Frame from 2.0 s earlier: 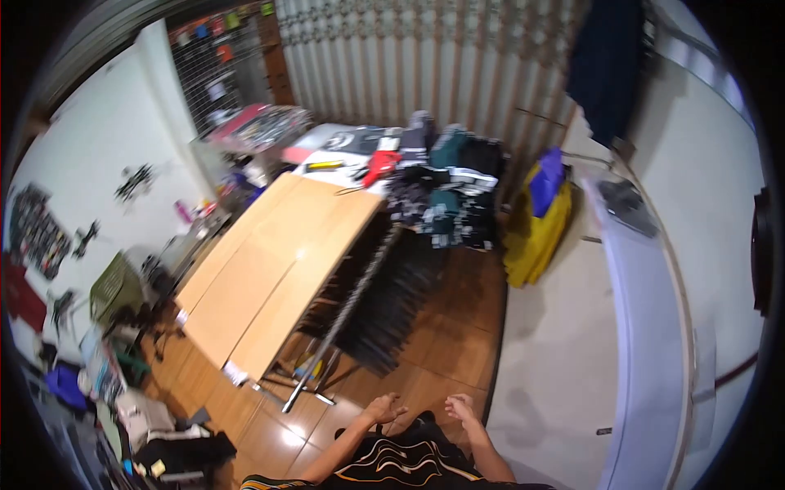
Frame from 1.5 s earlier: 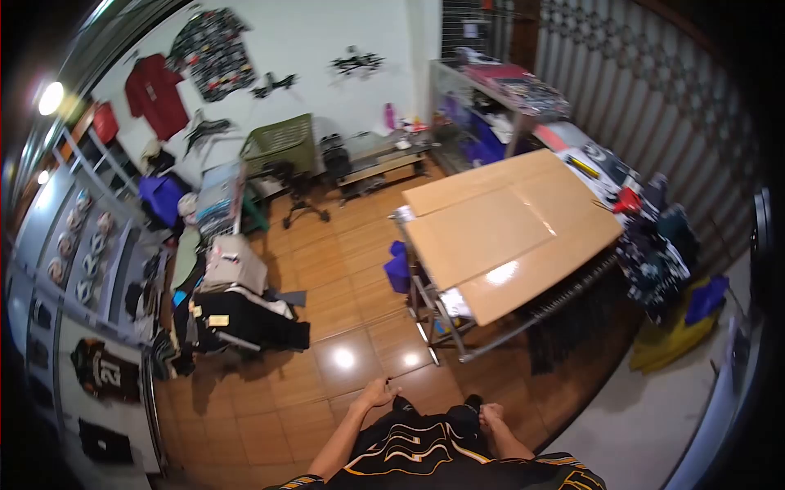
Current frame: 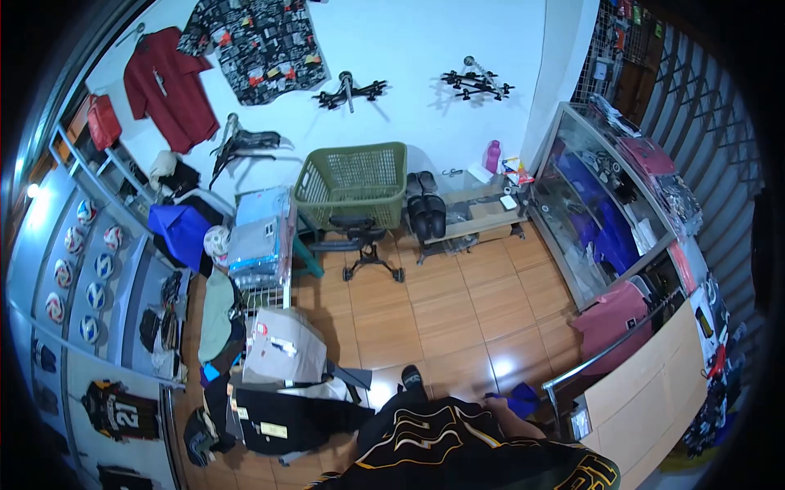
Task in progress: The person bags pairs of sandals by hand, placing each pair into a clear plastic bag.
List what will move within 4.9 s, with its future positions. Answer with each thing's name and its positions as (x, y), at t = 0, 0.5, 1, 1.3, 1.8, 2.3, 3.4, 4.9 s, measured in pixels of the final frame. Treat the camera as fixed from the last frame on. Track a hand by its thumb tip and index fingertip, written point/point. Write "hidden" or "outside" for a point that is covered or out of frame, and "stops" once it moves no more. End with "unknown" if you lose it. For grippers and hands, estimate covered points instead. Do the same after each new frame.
pair of gray slide sandals: (420, 184) (420, 184) (420, 184) (420, 184) (420, 184) (418, 182) (434, 158) (668, 264)
left hand: (372, 412)/(367, 416) (387, 293)/(390, 293) (431, 247)/(431, 249) (443, 215)/(443, 217) (433, 182)/(434, 183) (418, 187)/(419, 187) (432, 167)/(430, 168) (669, 256)/(666, 262)
right hand: (485, 400)/(481, 401) (510, 411)/(512, 412) (510, 288)/(508, 292) (511, 241)/(510, 245) (511, 250)/(511, 254) (497, 214)/(499, 220) (506, 223)/(507, 227) (671, 262)/(680, 289)

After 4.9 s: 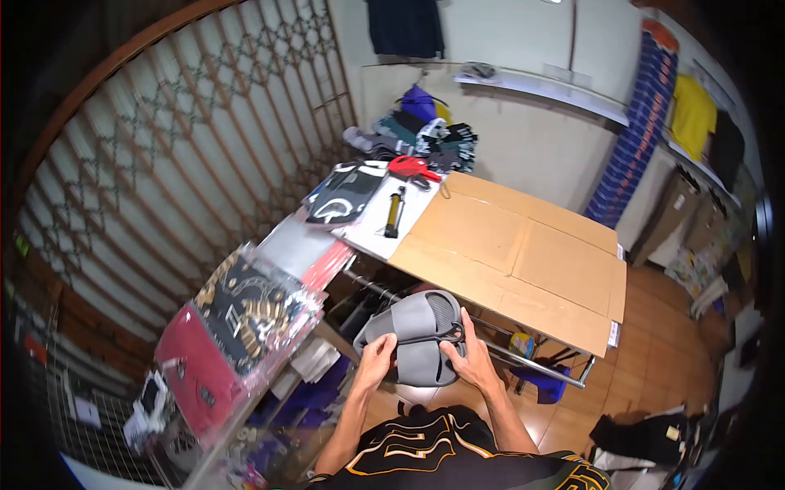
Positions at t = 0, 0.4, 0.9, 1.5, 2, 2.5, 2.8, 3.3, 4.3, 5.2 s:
pair of gray slide sandals: (415, 337) (433, 295) (457, 238) (474, 224) stops
clear plastic zip bag: (298, 254) (298, 254) (298, 254) (298, 254) (298, 254) (298, 254) (298, 254) (297, 252) (409, 245) (591, 265)
left hand: (397, 338)/(404, 339) (428, 284)/(427, 288) (453, 223)/(452, 229) (478, 208)/(474, 215) (425, 226)/(424, 227) (343, 246)/(340, 245) (317, 262)/(311, 255) (311, 264)/(311, 264) (442, 229)/(437, 219) (596, 298)/(611, 289)
right hand: (443, 346)/(466, 309) (483, 320)/(499, 304) (522, 289)/(539, 275) (519, 283)/(535, 270) (492, 263)/(502, 252) (432, 261)/(433, 252) (432, 259)/(434, 252) (432, 258)/(434, 252) (521, 264)/(523, 258) (634, 306)/(637, 298)

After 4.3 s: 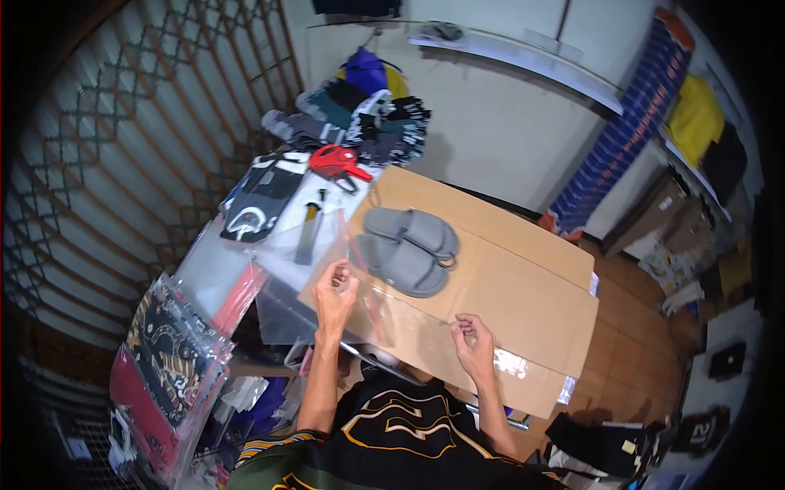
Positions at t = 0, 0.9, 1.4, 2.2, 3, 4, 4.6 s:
clear plastic zip bag: (316, 288) (550, 320) (615, 331) (590, 338) (574, 331) (546, 319) (550, 317)
left hand: (350, 278)/(344, 263) (549, 368)/(570, 358) (589, 307)/(596, 304) (604, 294)/(603, 289) (569, 276)/(569, 274) (480, 238)/(490, 225) (394, 248)/(399, 235)
right hand: (455, 326)/(459, 317) (595, 371)/(601, 361) (604, 391)/(608, 388) (585, 378)/(588, 379) (543, 368)/(545, 372) (487, 330)/(492, 333) (503, 304)/(506, 308)

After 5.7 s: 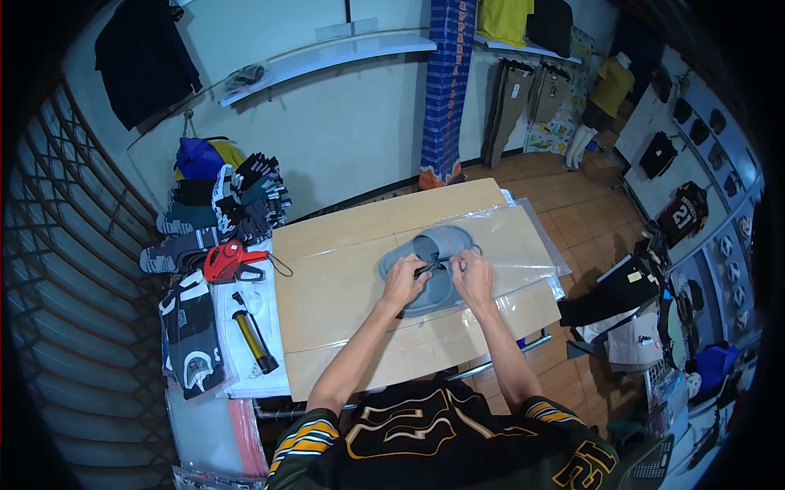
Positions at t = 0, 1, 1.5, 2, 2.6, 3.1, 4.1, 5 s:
pair of gray slide sandals: (427, 268) (436, 266) (446, 262) (477, 249) (517, 239) (506, 244) (593, 231) (536, 215)
clear plastic zip bag: (497, 249) (501, 247) (503, 245) (499, 240) (504, 243) (495, 251) (580, 232) (513, 235)
left hand: (429, 275)/(427, 265) (400, 308)/(386, 268) (411, 304)/(396, 265) (443, 292)/(427, 254) (490, 274)/(476, 239) (467, 269)/(452, 253) (458, 269)/(451, 257) (412, 287)/(423, 273)
right hand: (455, 258)/(460, 261) (459, 259)/(463, 260) (462, 257)/(465, 256) (458, 260)/(460, 259) (566, 252)/(566, 254) (547, 230)/(545, 235) (631, 220)/(627, 225) (571, 175)/(570, 182)

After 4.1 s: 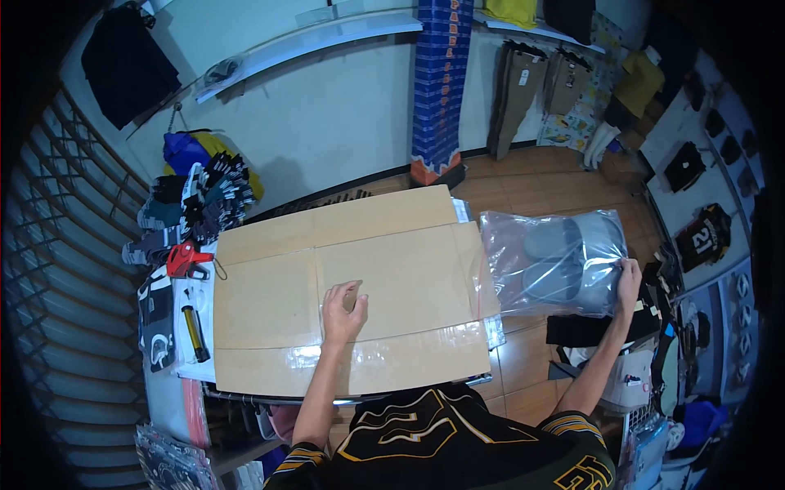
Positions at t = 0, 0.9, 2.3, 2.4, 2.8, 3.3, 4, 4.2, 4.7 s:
pair of gray slide sandals: (570, 263) (457, 250) (407, 280) stops
clear plastic zip bag: (552, 263) (416, 275) (394, 309) (394, 311) stops
left hand: (364, 298)/(357, 284) (297, 315)/(326, 297) (320, 351)/(318, 341) (319, 351)/(318, 342) (317, 352)/(316, 343) (316, 352)/(309, 345) (321, 354)/(314, 346) (323, 355)/(314, 346) (327, 358)/(322, 347)
right hand: (624, 259)/(618, 265) (517, 199)/(515, 209) (437, 384)/(433, 388) (438, 386)/(433, 390) (438, 390)/(431, 392) (435, 390)/(428, 392) (429, 389)/(421, 391) (425, 388)/(420, 389) (421, 386)/(416, 387)

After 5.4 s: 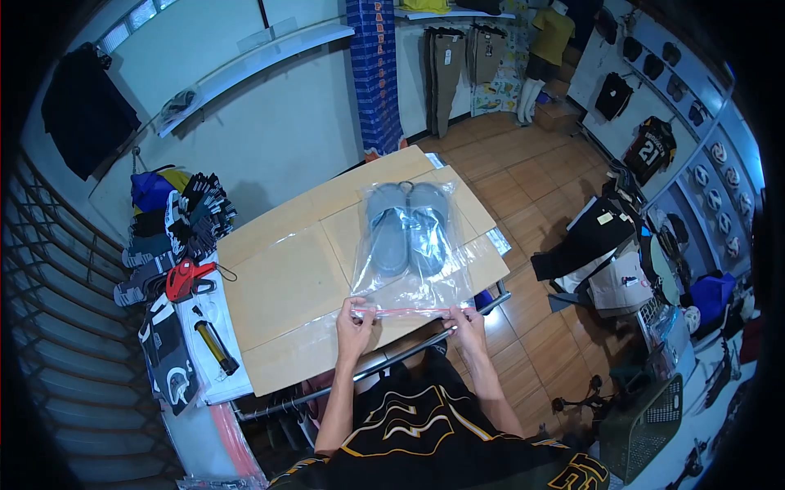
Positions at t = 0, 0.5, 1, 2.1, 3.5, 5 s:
pair of gray slide sandals: (407, 229) (407, 229) (407, 229) (407, 229) (407, 229) (445, 234)
clear plastic zip bag: (410, 249) (411, 248) (411, 249) (411, 249) (412, 249) (459, 254)
left hand: (372, 309)/(364, 303) (379, 308)/(373, 300) (379, 309)/(374, 303) (390, 308)/(388, 304) (399, 310)/(396, 301) (430, 270)/(420, 253)
right hand: (453, 306)/(448, 312) (452, 305)/(446, 311) (451, 305)/(445, 312) (439, 306)/(435, 313) (430, 306)/(426, 314) (490, 264)/(491, 265)

